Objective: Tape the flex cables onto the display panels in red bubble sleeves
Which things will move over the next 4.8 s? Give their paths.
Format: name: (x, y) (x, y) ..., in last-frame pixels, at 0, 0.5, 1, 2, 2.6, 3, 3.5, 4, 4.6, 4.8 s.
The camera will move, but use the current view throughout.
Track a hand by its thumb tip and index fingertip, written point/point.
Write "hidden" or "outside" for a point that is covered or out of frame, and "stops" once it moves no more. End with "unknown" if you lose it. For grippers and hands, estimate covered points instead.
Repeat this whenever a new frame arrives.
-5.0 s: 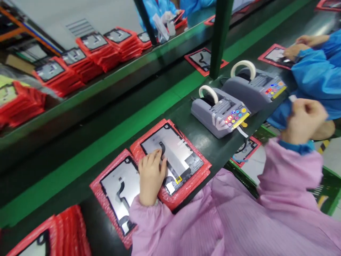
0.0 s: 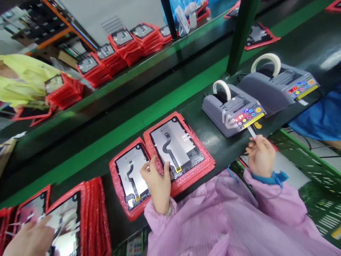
strip of tape: (252, 132) (160, 157) (160, 153) hidden hidden hidden hidden hidden (157, 152) (157, 152)
strip of tape: hidden hidden hidden hidden (299, 104) (187, 131) (160, 134) stops
left hand: (167, 163)/(156, 154) (166, 164)/(160, 157) (166, 165)/(161, 156) (166, 159)/(165, 153) (177, 152)/(174, 141) (176, 151)/(170, 141) (177, 149)/(169, 140) (177, 148)/(170, 139) (152, 154)/(149, 150) (155, 158)/(155, 158)
right hand: (260, 135)/(256, 141) (160, 151)/(166, 150) (160, 148)/(162, 147) (169, 133)/(169, 130) (301, 96)/(297, 108) (200, 131)/(204, 134) (168, 134)/(170, 136) (170, 133)/(172, 137) (185, 129)/(189, 128) (184, 146)/(188, 142)

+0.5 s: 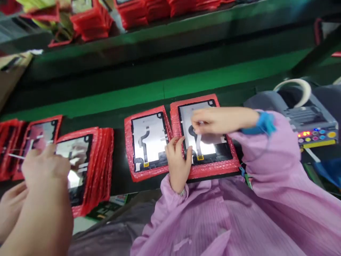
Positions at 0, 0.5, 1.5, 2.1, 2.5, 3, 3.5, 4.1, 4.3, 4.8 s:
display panel in red bubble sleeve: (204, 135) (204, 135) (204, 135) (204, 135) (204, 135) (204, 135) (204, 135) (204, 135) (201, 137) (158, 141)
strip of tape: (198, 139) (189, 133) hidden hidden hidden hidden hidden (189, 131) (189, 131) (145, 140)
strip of tape: hidden hidden hidden outside (275, 128) (198, 113) (197, 114) (197, 115) (197, 115) (155, 120)
left hand: (191, 147)/(187, 138) (190, 147)/(188, 137) (193, 142)/(192, 135) (206, 140)/(206, 127) (205, 138)/(201, 125) (206, 136)/(200, 123) (207, 136)/(200, 123) (180, 130)/(175, 124) (180, 135)/(177, 135) (145, 140)/(139, 141)
right hand: (197, 133)/(203, 134) (188, 128)/(191, 127) (217, 117)/(216, 114) outside (266, 132)/(266, 136) (201, 116)/(201, 120) (202, 116)/(202, 121) (222, 119)/(225, 119) (217, 137)/(219, 134) (219, 135)/(217, 126)

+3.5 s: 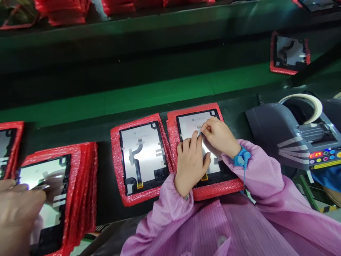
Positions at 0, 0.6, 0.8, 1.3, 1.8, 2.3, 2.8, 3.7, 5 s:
display panel in red bubble sleeve: (206, 150) (206, 150) (203, 151) (153, 158) (142, 149) stops
display panel in red bubble sleeve: (289, 53) (289, 53) (289, 53) (289, 53) (289, 53) (264, 61) (266, 59) (210, 150) (204, 149)
strip of tape: hidden (192, 151) (192, 151) (137, 164) hidden hidden hidden hidden (132, 156)
strip of tape: (200, 129) (200, 131) (200, 131) (150, 139) hidden hidden hidden hidden (142, 139)
strip of tape: hidden hidden (312, 176) (312, 176) (312, 176) (312, 176) (312, 176) (312, 176) (190, 152)
left hand: (210, 152)/(201, 136) (180, 148)/(173, 139) (179, 152)/(175, 149) (137, 164)/(129, 160) (183, 103)/(179, 106) (253, 60)/(247, 60) (260, 52)/(258, 53) (189, 167)/(176, 150) (193, 169)/(189, 160)
right hand: (203, 128)/(203, 133) (226, 132)/(227, 131) (222, 155)/(222, 148) (226, 155)/(222, 142) (235, 143)/(229, 142) (234, 144)/(228, 143) (237, 142)/(232, 141) (252, 175)/(251, 168) (183, 135)/(192, 138)

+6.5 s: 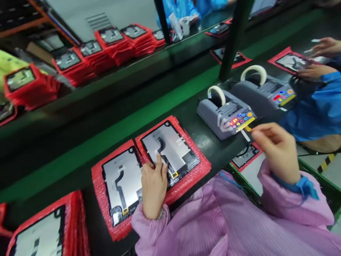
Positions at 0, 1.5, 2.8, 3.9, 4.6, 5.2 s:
display panel in red bubble sleeve: (172, 153) (172, 153) (170, 156) (118, 184) stops
display panel in red bubble sleeve: (230, 57) (230, 57) (230, 57) (230, 57) (194, 79) (170, 137)
strip of tape: (283, 109) (162, 138) (112, 170) stops
left hand: (165, 164)/(160, 154) (163, 154)/(164, 144) (149, 166)/(149, 164) (170, 88)/(170, 92) (194, 65)/(192, 68) (152, 137)/(149, 134)
right hand: (249, 132)/(250, 134) (163, 138)/(165, 141) (178, 159)/(183, 151) (201, 142)/(198, 142) (202, 142)/(198, 142) (204, 137)/(193, 136)

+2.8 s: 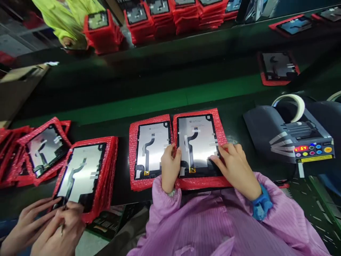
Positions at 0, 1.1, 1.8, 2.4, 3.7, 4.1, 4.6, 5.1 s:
display panel in red bubble sleeve: (199, 147) (147, 149) stops
display panel in red bubble sleeve: (278, 67) (278, 67) (267, 69) (221, 131) (207, 145) stops
strip of tape: (301, 170) (301, 170) (301, 170) (301, 170) (301, 170) (303, 169) (199, 145) (195, 142)
left hand: (179, 148)/(178, 145) (229, 78)/(225, 83) (265, 60)/(259, 63) (202, 125)/(196, 120) (198, 146)/(202, 134) (199, 145)/(199, 134) (200, 145)/(199, 134) (202, 148)/(198, 140)
right hand: (212, 156)/(215, 150) (236, 149)/(233, 147) (237, 149)/(233, 148) (254, 149)/(234, 141) (286, 179)/(293, 175) (308, 177)/(303, 180) (200, 144)/(208, 145) (192, 141)/(199, 139)

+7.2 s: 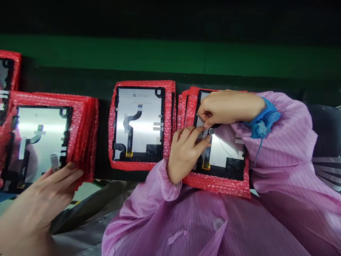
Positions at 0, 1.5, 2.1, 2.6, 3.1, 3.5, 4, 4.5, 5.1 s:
strip of tape: (205, 132) (205, 131) hidden hidden hidden hidden hidden hidden (200, 126)
strip of tape: hidden hidden hidden outside (300, 153) (224, 114) (221, 114) (222, 116) (216, 113)
left hand: (210, 143)/(210, 137) (209, 144)/(209, 135) (215, 141)/(216, 127) (217, 140)/(221, 120) (217, 134)/(223, 121) (216, 133)/(221, 121) (216, 132)/(220, 122) (214, 134)/(222, 121) (189, 128)/(183, 122)
right hand: (207, 123)/(210, 123) (208, 124)/(208, 114) (272, 167)/(265, 166) outside unknown

